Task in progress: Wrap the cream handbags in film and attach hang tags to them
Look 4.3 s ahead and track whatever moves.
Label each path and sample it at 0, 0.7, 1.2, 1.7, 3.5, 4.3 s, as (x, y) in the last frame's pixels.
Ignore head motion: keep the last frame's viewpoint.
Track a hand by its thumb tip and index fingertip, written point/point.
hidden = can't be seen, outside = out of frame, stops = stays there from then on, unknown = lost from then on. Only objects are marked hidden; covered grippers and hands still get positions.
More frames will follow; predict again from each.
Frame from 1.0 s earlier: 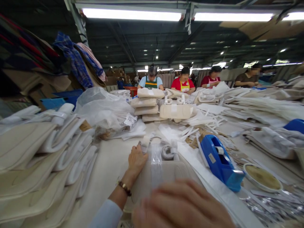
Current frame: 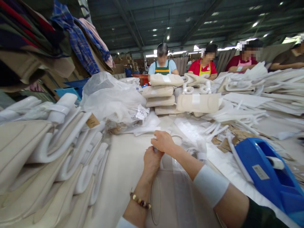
cream handbag with wrapped handles: (173, 198) (171, 198) (181, 202) (184, 204) (188, 198) (188, 197)
left hand: (163, 148)/(159, 150) (161, 151)/(160, 156) (160, 154)/(157, 151) (159, 148)/(156, 146) (202, 152)/(196, 143) (196, 154)/(189, 138)
right hand: (155, 139)/(154, 138) (152, 135)/(154, 135) (173, 164)/(167, 157) (174, 168)/(165, 164) (192, 134)/(192, 134) (205, 154)/(204, 144)

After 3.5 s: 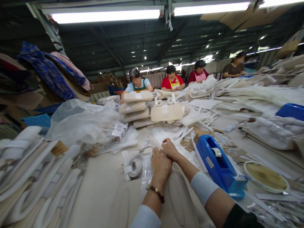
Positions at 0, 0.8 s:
left hand: (168, 156)/(165, 150) (162, 159)/(157, 146)
right hand: (160, 142)/(161, 142) (166, 158)/(168, 149)

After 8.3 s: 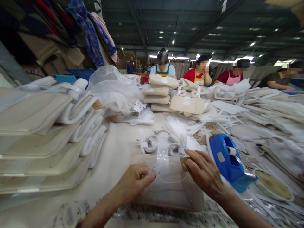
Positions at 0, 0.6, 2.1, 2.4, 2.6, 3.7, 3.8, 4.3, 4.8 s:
brown and white hang tag set with string: (184, 165) (181, 162) (176, 166) (170, 175) (169, 175) (158, 177) (157, 177) (155, 185) (167, 189)
left hand: (156, 175)/(146, 184) (153, 189)/(147, 181) (165, 177)/(170, 183) (173, 185)/(175, 182) (181, 179)/(176, 183) (156, 176)/(160, 184) (155, 177)/(160, 185) (154, 184)/(156, 191) (167, 193)/(161, 203)
right hand: (190, 163)/(185, 164) (189, 164)/(181, 164) (182, 159)/(177, 171) (170, 165)/(169, 173) (173, 165)/(163, 166) (174, 180)/(166, 166) (171, 180)/(164, 170) (189, 159)/(189, 164) (198, 149)/(195, 153)

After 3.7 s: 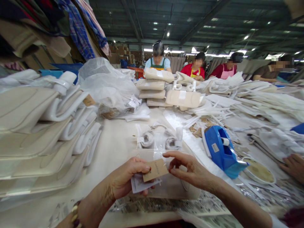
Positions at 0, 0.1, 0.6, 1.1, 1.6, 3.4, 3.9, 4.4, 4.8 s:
brown and white hang tag set with string: (155, 170) (154, 170) (152, 178) (164, 181) (179, 204) hidden hidden hidden hidden
left hand: (152, 169)/(157, 176) (152, 170)/(157, 177) (151, 177)/(154, 184) (164, 185)/(159, 194) (173, 191)/(164, 192) (162, 130)/(165, 130) (162, 128)/(165, 130) (164, 125)/(166, 126) (166, 119)/(166, 123)
right hand: (171, 172)/(163, 159) (168, 172)/(161, 163) (185, 151)/(185, 156) (193, 141)/(191, 145) (193, 159)/(189, 161) (170, 122)/(172, 124) (167, 127)/(166, 129) (174, 126)/(171, 129) (170, 126)/(173, 124)

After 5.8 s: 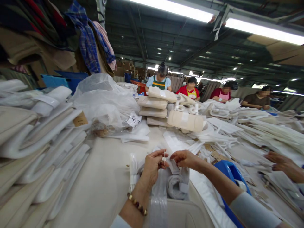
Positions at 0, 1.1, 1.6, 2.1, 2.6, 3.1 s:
brown and white hang tag set with string: (174, 166) (168, 159) (169, 158) (171, 158) (179, 143) (172, 155)
left hand: (164, 156)/(166, 151) (165, 156)/(163, 149) (162, 158)/(165, 149) (163, 155)/(164, 153) (172, 164)/(172, 158) (172, 161)/(172, 153)
right hand: (180, 166)/(171, 161) (168, 158)/(166, 158) (165, 157)/(165, 160) (169, 159)/(168, 154) (177, 149)/(177, 153) (187, 167)/(188, 160)

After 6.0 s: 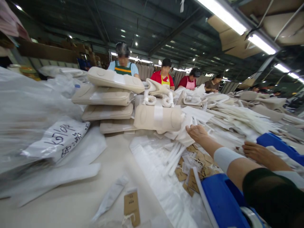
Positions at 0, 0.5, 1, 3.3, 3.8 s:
white foam wrapping sheet: (184, 132) (210, 208) hidden outside hidden
right hand: (188, 134)/(189, 131) (231, 204)/(205, 190) unknown

